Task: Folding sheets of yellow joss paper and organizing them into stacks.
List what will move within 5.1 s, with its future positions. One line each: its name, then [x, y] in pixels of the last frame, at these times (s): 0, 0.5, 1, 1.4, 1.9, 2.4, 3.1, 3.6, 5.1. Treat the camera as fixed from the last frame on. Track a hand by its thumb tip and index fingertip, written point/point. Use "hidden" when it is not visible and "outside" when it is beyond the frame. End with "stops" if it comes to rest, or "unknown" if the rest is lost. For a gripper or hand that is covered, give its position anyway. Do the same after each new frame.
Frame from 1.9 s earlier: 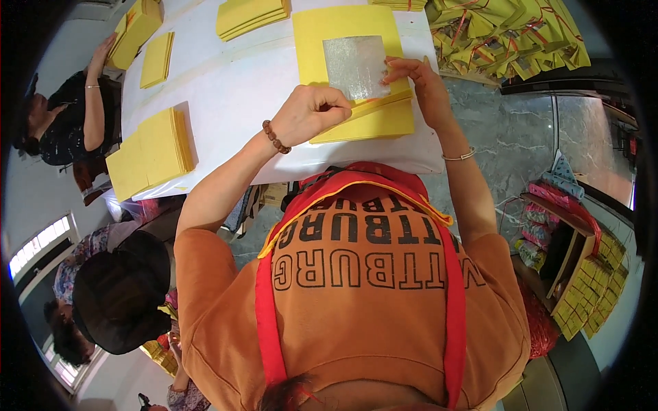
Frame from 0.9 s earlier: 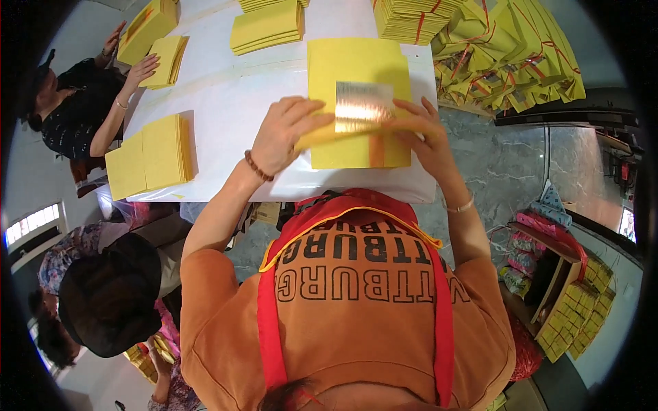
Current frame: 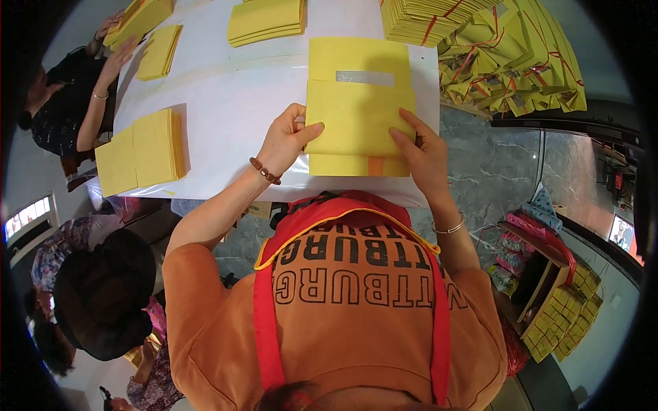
yellow joss paper sheet with silver foil: [360, 118] [365, 116] [356, 120] [353, 117] [358, 116] [269, 6] [271, 19] [270, 15] [264, 16]
left hand: [322, 125]/[317, 123] [343, 118]/[336, 86] [367, 147]/[376, 112] [345, 128]/[346, 92] [357, 146]/[374, 119] [255, 21]/outside [277, 38]/[277, 19] [279, 18]/[275, 17] [346, 147]/[344, 149]
right hand: [394, 133]/[400, 114] [394, 129]/[399, 111] [348, 147]/[349, 105] [344, 138]/[355, 96] [398, 119]/[411, 70] [386, 137]/[398, 99] [381, 145]/[382, 119] [378, 140]/[379, 113] [419, 114]/[388, 115]

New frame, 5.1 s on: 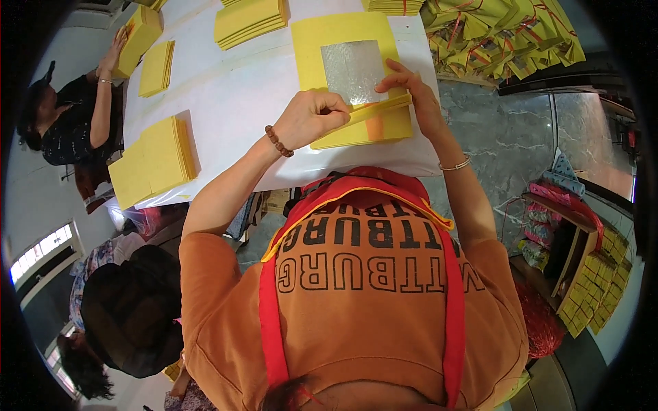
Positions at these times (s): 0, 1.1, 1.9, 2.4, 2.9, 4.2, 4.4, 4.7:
yellow joss paper sheet with silver foil: [350, 67] [352, 64] [352, 87] [352, 86] [357, 91] [344, 86] stops
left hand: [344, 118]/[343, 121] [307, 106]/[327, 83] [316, 111]/[318, 111] [317, 97]/[319, 101] [340, 92]/[328, 65] [357, 92]/[352, 55] [364, 111]/[363, 67] [375, 125]/[379, 79]
right hand: [411, 74]/[382, 83] [386, 98]/[384, 89] [392, 97]/[392, 81] [390, 94]/[391, 73] [391, 96]/[392, 77] [350, 111]/[361, 65] [352, 112]/[360, 65] [347, 113]/[355, 62]

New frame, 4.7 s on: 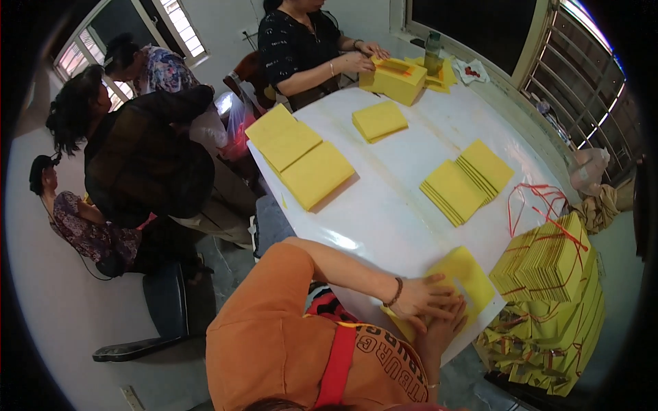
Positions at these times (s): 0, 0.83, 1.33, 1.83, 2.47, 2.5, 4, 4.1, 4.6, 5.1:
yellow joss paper sheet with silver foil: [434, 302] [439, 308] [459, 241] [454, 195] [453, 195] [453, 195] [451, 184] stops
left hand: [419, 334]/[451, 318] [428, 318]/[450, 312] [442, 238]/[458, 231] [447, 193]/[457, 192] [440, 212]/[455, 204] [439, 212]/[455, 205] [394, 333]/[425, 322] [393, 333]/[425, 322] [417, 324]/[418, 319] [421, 313]/[419, 311]
right hand: [416, 311]/[453, 294] [479, 323]/[507, 311] [440, 317]/[466, 303] [418, 322]/[439, 306] unknown

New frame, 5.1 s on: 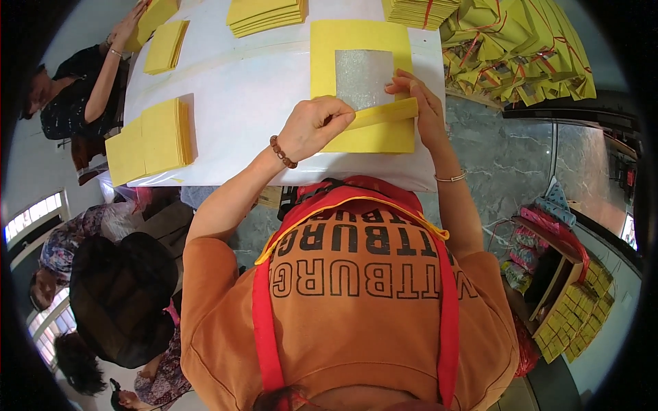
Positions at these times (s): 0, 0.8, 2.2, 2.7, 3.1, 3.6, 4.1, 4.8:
yellow joss paper sheet with silver foil: [363, 76] [365, 84] [363, 88] [362, 86] [364, 84] [361, 91] [351, 85] [364, 94]
left hand: [349, 118]/[347, 118] [336, 112]/[341, 103] [324, 91]/[323, 104] [325, 90]/[318, 98] [374, 103]/[376, 67] [366, 117]/[378, 86] [359, 110]/[361, 69] [371, 121]/[380, 93]
right hand: [413, 84]/[393, 76] [396, 102]/[391, 82] [399, 110]/[405, 89] [400, 100]/[407, 82] [401, 99]/[408, 81] [347, 116]/[347, 79] [349, 115]/[354, 74] [404, 84]/[396, 63]

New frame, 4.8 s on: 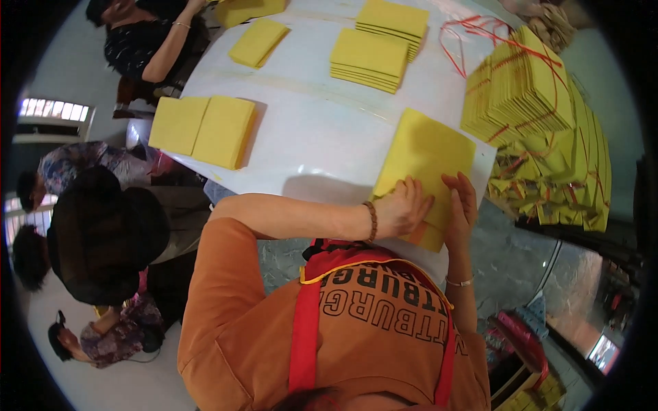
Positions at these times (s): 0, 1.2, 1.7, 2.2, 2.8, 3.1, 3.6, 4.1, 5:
yellow joss paper sheet with silver foil: [422, 193] [379, 57] [365, 58] [370, 63] [364, 56] [365, 65] stops
left hand: [414, 213]/[431, 192] [362, 68]/[376, 55] [355, 84]/[364, 60] [379, 93]/[388, 64] [379, 81]/[395, 54] [426, 207]/[449, 186] [394, 224]/[414, 199] [390, 234]/[407, 219] [399, 220]/[398, 216]
right hand: [453, 194]/[455, 173] [402, 211]/[418, 181] [400, 214]/[416, 183] [412, 202]/[426, 172] [409, 196]/[422, 167] [418, 191]/[430, 164] [442, 215]/[444, 199] [436, 219]/[440, 207] [454, 223]/[437, 213]

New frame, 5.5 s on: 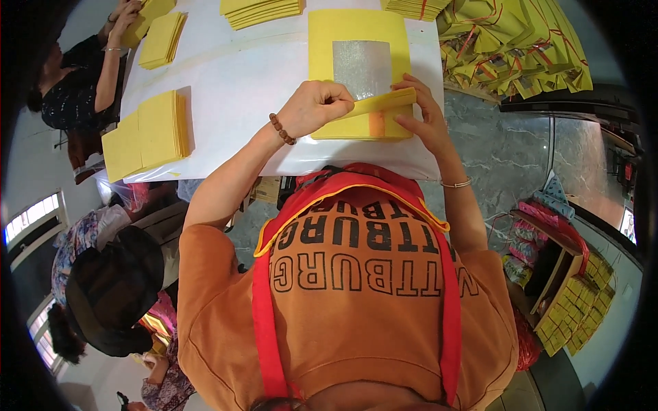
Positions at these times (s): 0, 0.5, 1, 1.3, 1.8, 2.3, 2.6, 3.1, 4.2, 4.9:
yellow joss paper sheet with silver foil: [360, 66] [360, 65] [362, 67] [362, 66] [363, 112] [363, 87] stops
left hand: [347, 107]/[346, 112] [347, 104]/[346, 109] [343, 106]/[350, 107] [323, 102]/[337, 78] [321, 137]/[332, 123] [325, 93]/[323, 91] [328, 89]/[317, 79] [319, 87]/[302, 62] [350, 91]/[356, 59] [359, 114]/[375, 84]
right hand: [393, 122]/[392, 95] [390, 114]/[392, 90] [393, 113]/[392, 96] [394, 107]/[396, 96] [400, 140]/[390, 127] [398, 101]/[407, 73] [398, 101]/[406, 76] [397, 101]/[406, 77] [356, 101]/[365, 64] [414, 74]/[422, 31]

